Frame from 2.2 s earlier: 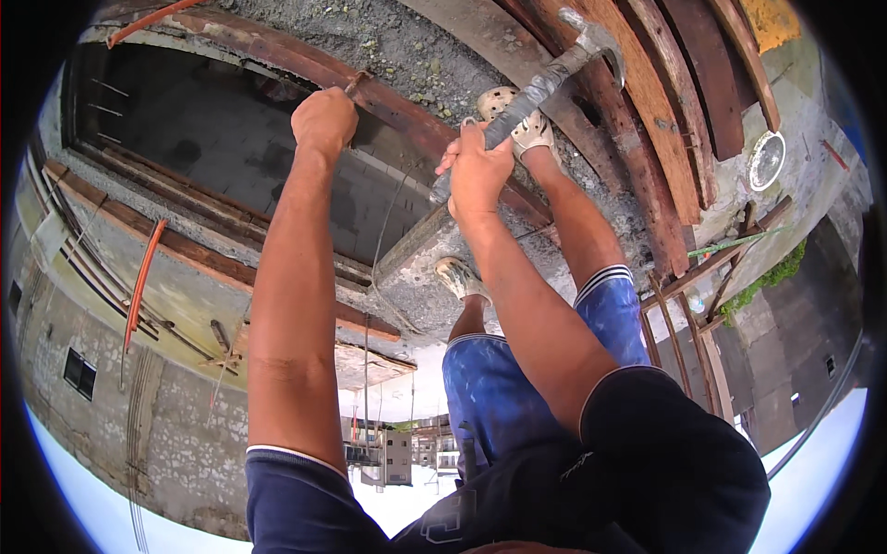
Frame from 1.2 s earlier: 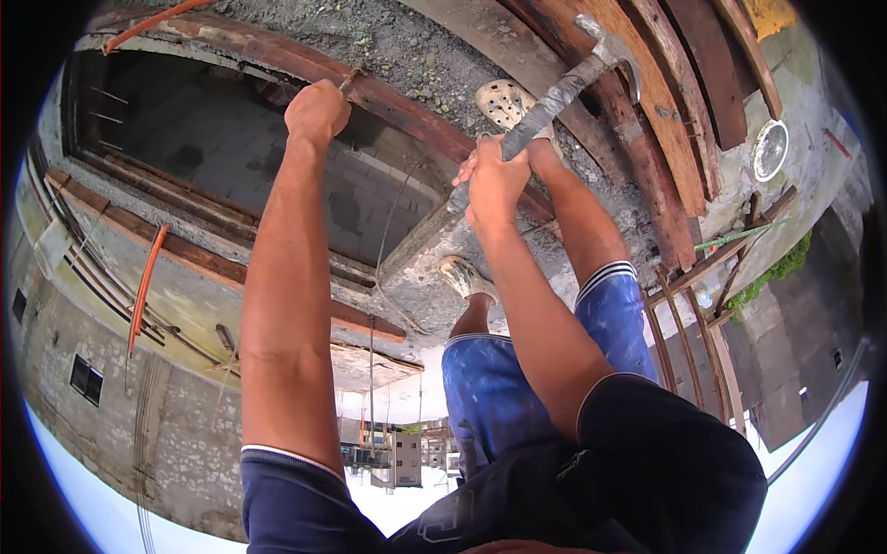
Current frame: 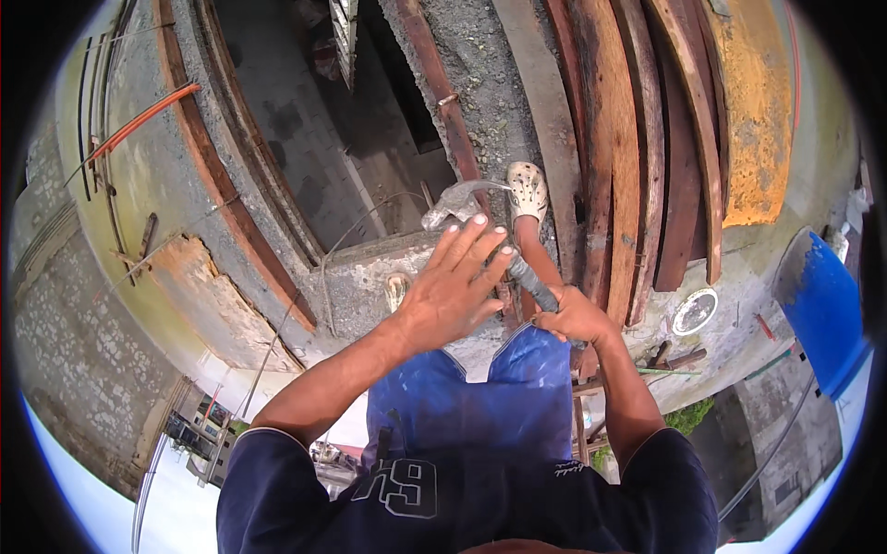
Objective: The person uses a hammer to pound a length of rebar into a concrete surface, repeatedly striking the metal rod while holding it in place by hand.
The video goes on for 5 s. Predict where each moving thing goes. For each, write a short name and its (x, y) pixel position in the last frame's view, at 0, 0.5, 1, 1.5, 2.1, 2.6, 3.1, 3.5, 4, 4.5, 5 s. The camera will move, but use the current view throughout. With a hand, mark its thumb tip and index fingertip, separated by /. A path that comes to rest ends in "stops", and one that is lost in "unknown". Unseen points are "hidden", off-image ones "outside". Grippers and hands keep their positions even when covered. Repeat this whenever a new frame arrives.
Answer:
claw hammer with tape-wrapped handle: (510, 260) (368, 158) (388, 118) (394, 115) (406, 113) (420, 109) (422, 108) (419, 110) (395, 126) (404, 119) (398, 129)
left hand: (491, 287)/(497, 238) (367, 180)/(345, 167) (394, 127)/(374, 119) (390, 124)/(375, 125) (405, 126)/(393, 123) (417, 123)/(414, 119) (416, 124)/(412, 123) (412, 128)/(411, 124) (380, 130)/(376, 127) (396, 136)/(390, 116) (374, 112)/(353, 118)
right hand: (538, 314)/(537, 308) (516, 198)/(537, 170) (521, 313)/(534, 291) (515, 307)/(528, 289) (517, 305)/(527, 290) (518, 298)/(528, 285) (505, 259)/(506, 257) (414, 153)/(382, 166) (331, 179)/(343, 169) (381, 159)/(366, 174) (352, 167)/(370, 176)

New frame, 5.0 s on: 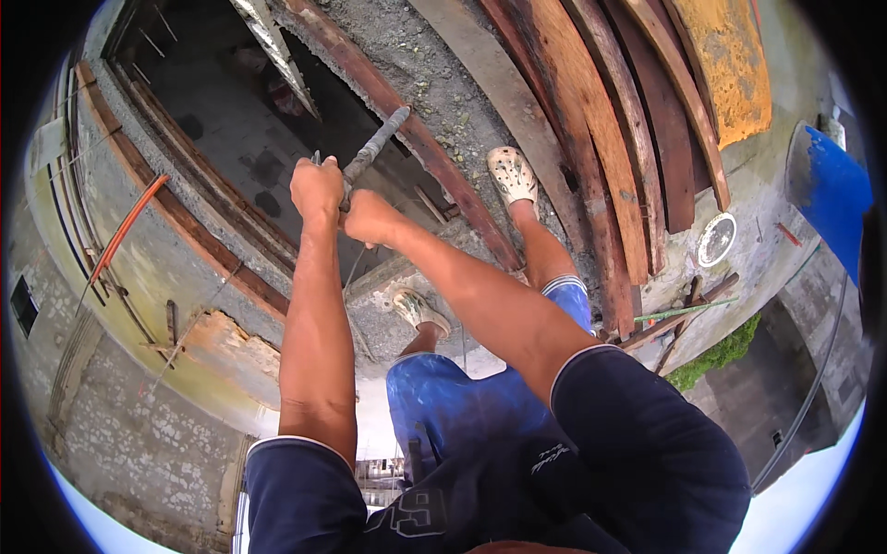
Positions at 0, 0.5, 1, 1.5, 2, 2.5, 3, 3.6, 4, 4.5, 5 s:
claw hammer with tape-wrapped handle: (358, 165) (350, 174) (345, 174) (341, 166) (352, 165) (359, 180) (370, 162) (369, 172) (365, 173) (379, 162) (360, 162)
left hand: (328, 157)/(312, 168) (321, 163)/(312, 173) (318, 172)/(310, 167) (304, 172)/(299, 171) (305, 187)/(302, 200) (305, 197)/(307, 209) (318, 176)/(320, 184) (321, 184)/(321, 192) (315, 183)/(315, 192) (323, 164)/(324, 168) (319, 179)/(319, 180)
right hand: (326, 220)/(348, 219) (327, 223)/(347, 226) (318, 226)/(327, 222) (313, 215)/(324, 209) (509, 13)/outside (520, 17)/outside (521, 12)/outside (524, 11)/outside (521, 11)/outside (527, 10)/outside (577, 16)/outside

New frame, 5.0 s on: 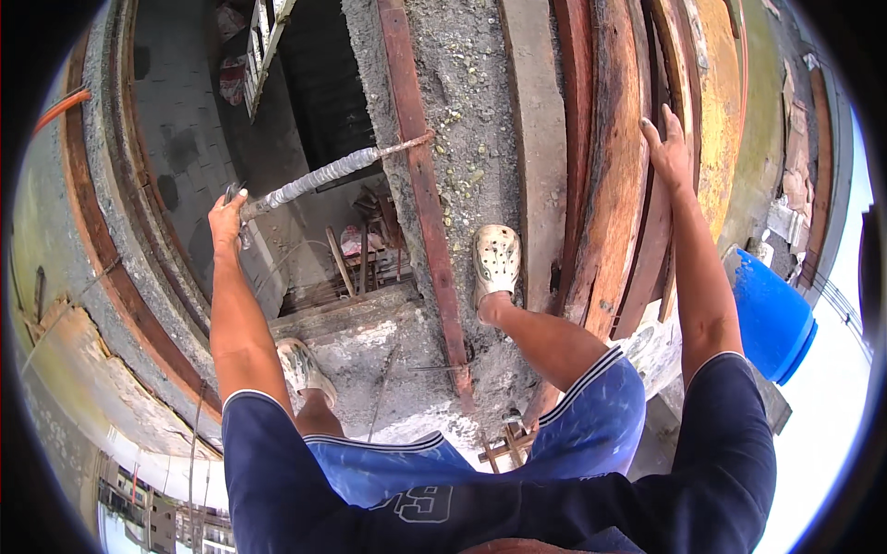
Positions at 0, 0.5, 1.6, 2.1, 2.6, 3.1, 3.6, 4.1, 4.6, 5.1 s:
claw hammer with tape-wrapped handle: (301, 186) (194, 268) (649, 374) (629, 407) (510, 468) (515, 532) (251, 550) (222, 540) (310, 545) (281, 551)
short rusty rebar rod: (405, 145) (377, 146) stops
left hand: (243, 188)/(241, 191) (175, 294)/(172, 305) (271, 539)/(258, 527) outside (224, 533)/(208, 531) (199, 533)/(186, 518) outside outside outside outside/(275, 553)
right hand: (640, 121)/(664, 103) (605, 354)/(620, 333) (651, 407)/(657, 398) (636, 442)/(651, 420) (545, 501)/(567, 468) (550, 549)/(574, 536) outside outside outside outside

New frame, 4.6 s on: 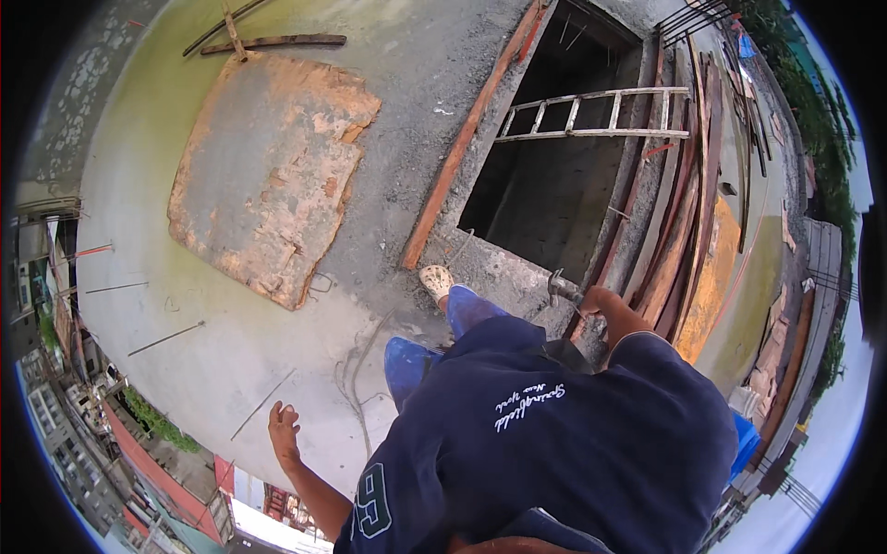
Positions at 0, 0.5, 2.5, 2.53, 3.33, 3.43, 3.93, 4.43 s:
claw hammer with tape-wrapped handle: (571, 294) (520, 306) (384, 107) (386, 106) outside outside outside outside
left hand: (290, 407)/(281, 401) (307, 404)/(307, 403) (250, 27)/(248, 32) (251, 24)/(250, 30) outside outside outside outside
right hand: (583, 309)/(592, 313) (532, 326)/(540, 332) (367, 122)/(367, 133) (372, 117)/(372, 127) outside outside outside outside

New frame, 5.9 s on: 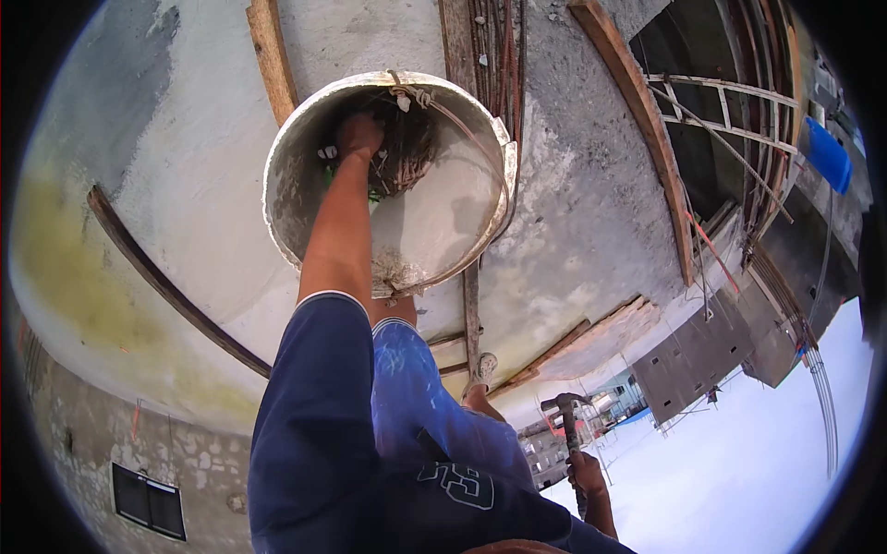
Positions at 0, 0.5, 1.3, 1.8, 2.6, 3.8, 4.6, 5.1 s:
claw hammer with tape-wrapped handle: (571, 436) (574, 441) (599, 417) (586, 390) (575, 396) (544, 405) (588, 397) (607, 393)
long metal nail: hidden hidden hidden (359, 138) (622, 368) hidden (677, 320) (697, 311)
left hand: (382, 118)/(373, 116) (360, 143)/(355, 141) (375, 122)/(371, 125) (364, 140)/(369, 136) (626, 376)/(642, 340) (665, 298)/(664, 286) (680, 321)/(681, 312) (702, 310)/(700, 305)
right hand: (574, 450)/(568, 463) (577, 452)/(570, 465) (602, 428)/(596, 443) (591, 404)/(588, 417) (570, 398)/(559, 406) (537, 413)/(529, 415) (568, 408)/(563, 412) (605, 393)/(602, 399)

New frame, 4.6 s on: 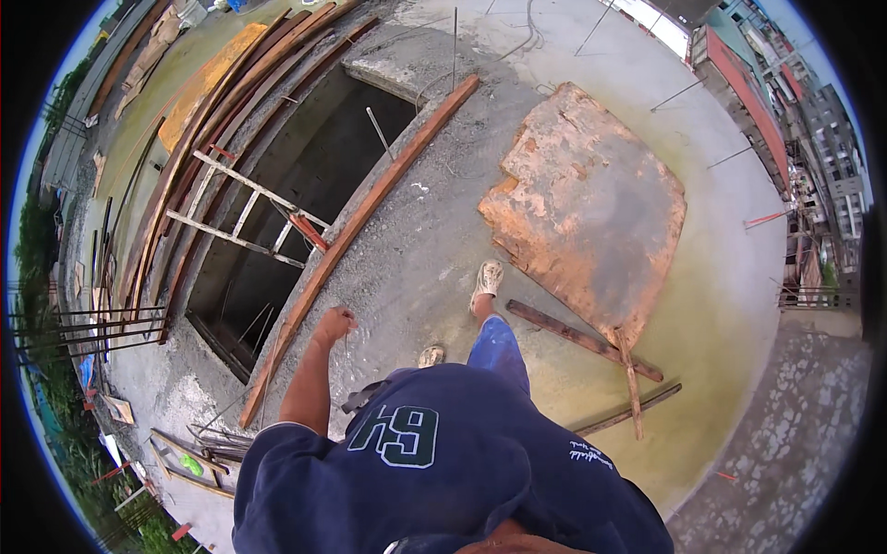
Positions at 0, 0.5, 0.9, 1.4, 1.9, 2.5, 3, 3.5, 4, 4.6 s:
claw hammer with tape-wrapped handle: (561, 371) (594, 299) (604, 205) (611, 149) (600, 74) (587, 20) outside outside outside outside
long metal nail: (355, 327) (358, 244) (388, 191) (421, 51) (426, 28) (417, 42) (419, 19) (413, 24) (441, 27) outside
left hand: (352, 322)/(350, 314) (358, 226)/(357, 229) (380, 186)/(380, 187) (419, 53)/(422, 59) (430, 30)/(434, 33) (417, 41)/(417, 47) (420, 20)/(422, 23) (423, 24)/(421, 25) (444, 24)/(445, 28) outside
right hand: (544, 425)/(544, 435) (594, 303)/(598, 317) (607, 211)/(610, 224) (614, 152)/(622, 157) (601, 75)/(610, 77) (587, 23)/(594, 26) outside outside outside outside

